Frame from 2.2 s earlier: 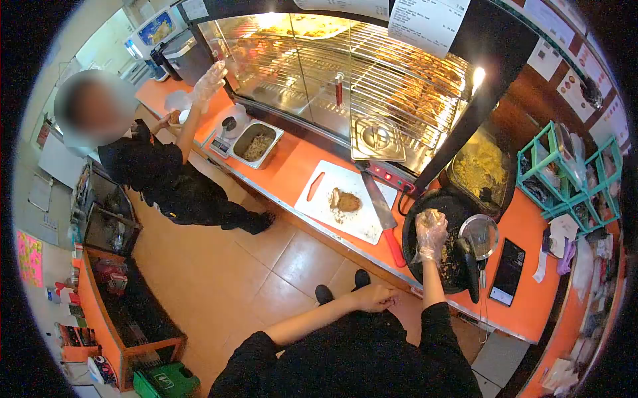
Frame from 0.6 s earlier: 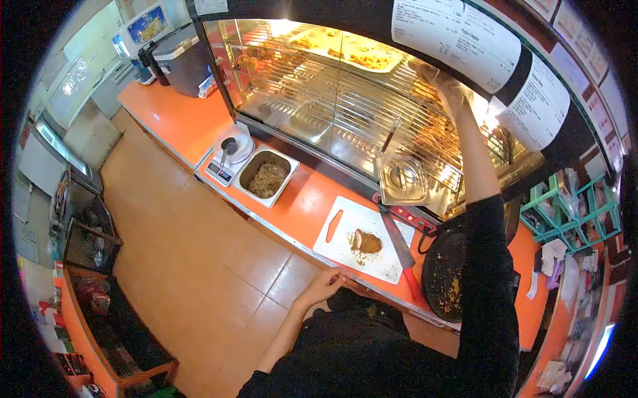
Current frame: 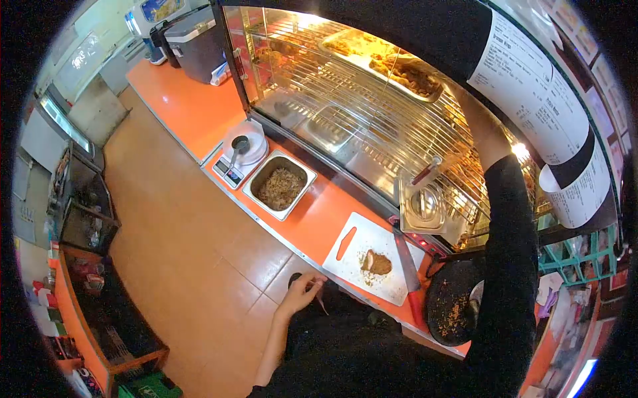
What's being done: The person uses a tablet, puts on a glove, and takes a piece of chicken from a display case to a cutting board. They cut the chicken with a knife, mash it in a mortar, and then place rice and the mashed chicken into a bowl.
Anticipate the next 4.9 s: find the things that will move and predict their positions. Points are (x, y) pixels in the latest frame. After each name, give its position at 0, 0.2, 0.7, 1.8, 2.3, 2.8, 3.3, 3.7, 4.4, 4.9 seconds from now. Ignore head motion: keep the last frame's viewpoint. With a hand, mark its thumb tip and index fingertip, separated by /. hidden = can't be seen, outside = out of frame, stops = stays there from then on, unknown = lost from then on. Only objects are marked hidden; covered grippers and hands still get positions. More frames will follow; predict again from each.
steel pan lid: (422, 206) (422, 206) (422, 206) (358, 236) (291, 189) (334, 225) stops
cut fried chicken piece: (376, 263) (376, 263) (376, 263) (376, 263) (376, 263) (376, 263) (376, 263) (376, 263) (390, 255) (497, 152)
left hand: (320, 282)/(323, 278) (315, 274)/(318, 270) (324, 262)/(328, 259) (254, 222)/(259, 217) (245, 228)/(252, 226) (248, 231)/(254, 230) (287, 245)/(287, 250) (319, 256)/(318, 259) (316, 256)/(317, 256) (310, 255)/(312, 256)
right hand: (443, 69)/(445, 55) (463, 90)/(465, 73) (485, 186)/(490, 173) (358, 242)/(367, 250) (287, 191)/(297, 199) (330, 232)/(334, 239) (353, 231)/(355, 234) (397, 269)/(405, 261) (383, 251)/(393, 245) (497, 145)/(507, 139)

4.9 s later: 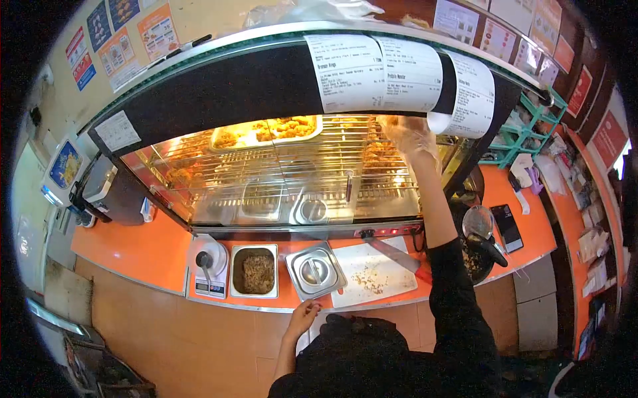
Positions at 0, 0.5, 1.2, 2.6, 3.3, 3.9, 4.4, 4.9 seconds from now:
left hand: (317, 306)/(319, 305) (305, 321)/(309, 321) (288, 355)/(294, 355) outside unknown
right hand: (388, 120)/(393, 108) (383, 241)/(387, 226) (331, 250)/(338, 258) outside unknown

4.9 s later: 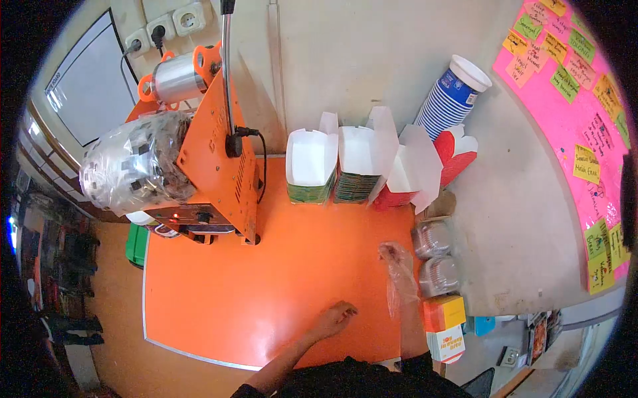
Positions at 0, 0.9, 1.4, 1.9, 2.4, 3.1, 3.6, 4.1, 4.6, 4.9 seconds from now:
round divided plastic tray: (471, 72) (471, 72) (471, 56) (381, 254) (389, 250) (389, 250) (380, 250) (372, 287) (403, 283) (417, 303)
round divided plastic tray: hidden hidden hidden hidden hidden hidden hidden (365, 290) (365, 285) (364, 270)
blue and white paper bowl: (460, 88) (460, 88) (460, 88) (460, 88) (462, 80) (366, 244) (311, 276) (302, 287) stops
left hand: (350, 316)/(354, 313) (379, 230)/(386, 225) (472, 74)/(472, 69) (370, 277)/(378, 271) (468, 86)/(452, 58) (327, 253)/(321, 253) (323, 283)/(303, 268) (373, 283)/(372, 276) (376, 284)/(360, 264) (355, 275)/(352, 260)
right hand: (381, 249)/(380, 248) (463, 106)/(462, 103) (469, 110)/(471, 111) (464, 105)/(464, 111) (475, 98)/(475, 105) (370, 258)/(367, 246) (370, 267)/(373, 265) (379, 299)/(376, 299) (415, 288)/(409, 286) (441, 317)/(436, 311)

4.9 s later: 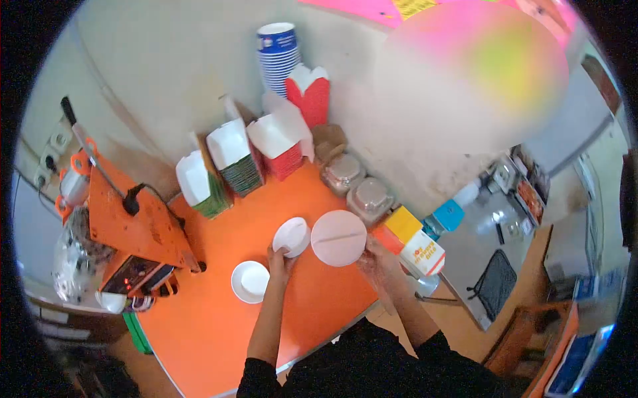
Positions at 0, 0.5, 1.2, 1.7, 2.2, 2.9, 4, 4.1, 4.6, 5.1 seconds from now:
round divided plastic tray: (339, 238) (450, 353) (469, 387) outside hidden outside stops
round divided plastic tray: (291, 237) (307, 273) (307, 273) hidden hidden hidden hidden hidden hidden hidden
blue and white paper bowl: (251, 282) (286, 304) (341, 333) outside outside outside stops
left hand: (284, 245)/(279, 235) (354, 285)/(338, 261) (349, 354)/(348, 347) outside outside unknown
right hand: (373, 237)/(365, 235) (458, 366)/(456, 366) outside/(472, 397) outside unknown

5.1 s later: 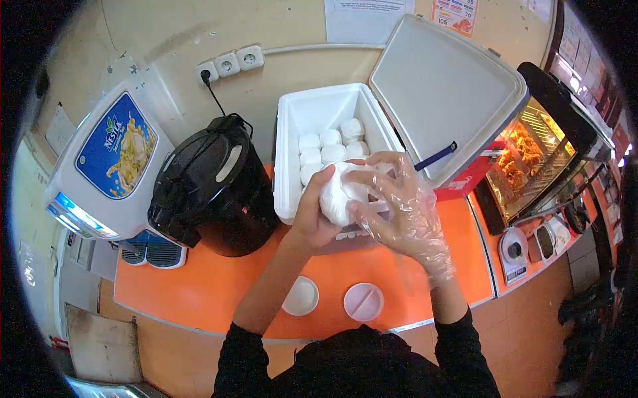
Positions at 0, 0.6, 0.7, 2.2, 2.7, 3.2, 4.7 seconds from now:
blue and white paper bowl: (300, 297) (300, 297) (300, 297) (300, 297) (300, 297) (299, 295) (322, 298)
white rice ball: (342, 194) (329, 273) (333, 280) (343, 284) (339, 286) (316, 277) (313, 299)
thin white rice wrapper: (342, 194) (331, 268) (339, 273) (342, 271) (351, 272) (329, 271) (321, 288)
left hand: (329, 164)/(362, 162) (330, 255)/(343, 243) (333, 261)/(338, 254) (333, 285)/(335, 271) (327, 285)/(328, 269) (289, 291)/(274, 273) (311, 312)/(311, 295)
right hand: (360, 206)/(360, 179) (343, 283)/(348, 269) (351, 279)/(352, 275) (371, 271)/(375, 277) (353, 268)/(344, 267) (332, 261)/(327, 263) (317, 294)/(318, 290)

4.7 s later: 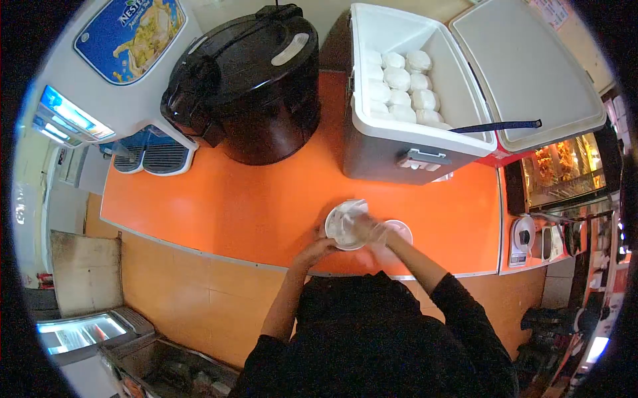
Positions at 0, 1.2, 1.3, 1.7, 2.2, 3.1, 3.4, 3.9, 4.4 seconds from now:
round divided plastic tray: (397, 235) (397, 235) (397, 235) (426, 249) (466, 261) (503, 236) (519, 253) (537, 267) (534, 265)
blue and white paper bowl: (347, 227) (347, 220) (346, 219) (374, 229) (462, 263) (511, 241) (526, 254) (536, 267) (536, 265)
white rice ball: (345, 228) (348, 222) (347, 220) (373, 230) hidden hidden hidden hidden hidden
thin white rice wrapper: (350, 216) (445, 196) stops
small black scoop: (523, 237) (523, 237) (523, 237) (523, 237) (523, 237) (526, 240) (556, 242) (553, 245) (549, 254)
left hand: (337, 242)/(337, 222) (338, 240)/(344, 230) (338, 242)/(345, 230) (360, 233)/(365, 220) (462, 252)/(459, 253) (511, 242)/(505, 236) (529, 248)/(521, 244) (540, 264)/(534, 262) (538, 274)/(533, 264)
right hand: (351, 223)/(351, 219) (460, 200)/(467, 203) (445, 218)/(464, 215) (438, 253)/(439, 245) (472, 269)/(479, 262) (534, 250)/(529, 248) (559, 250)/(557, 248) (555, 252)/(556, 251) (553, 256)/(551, 255)

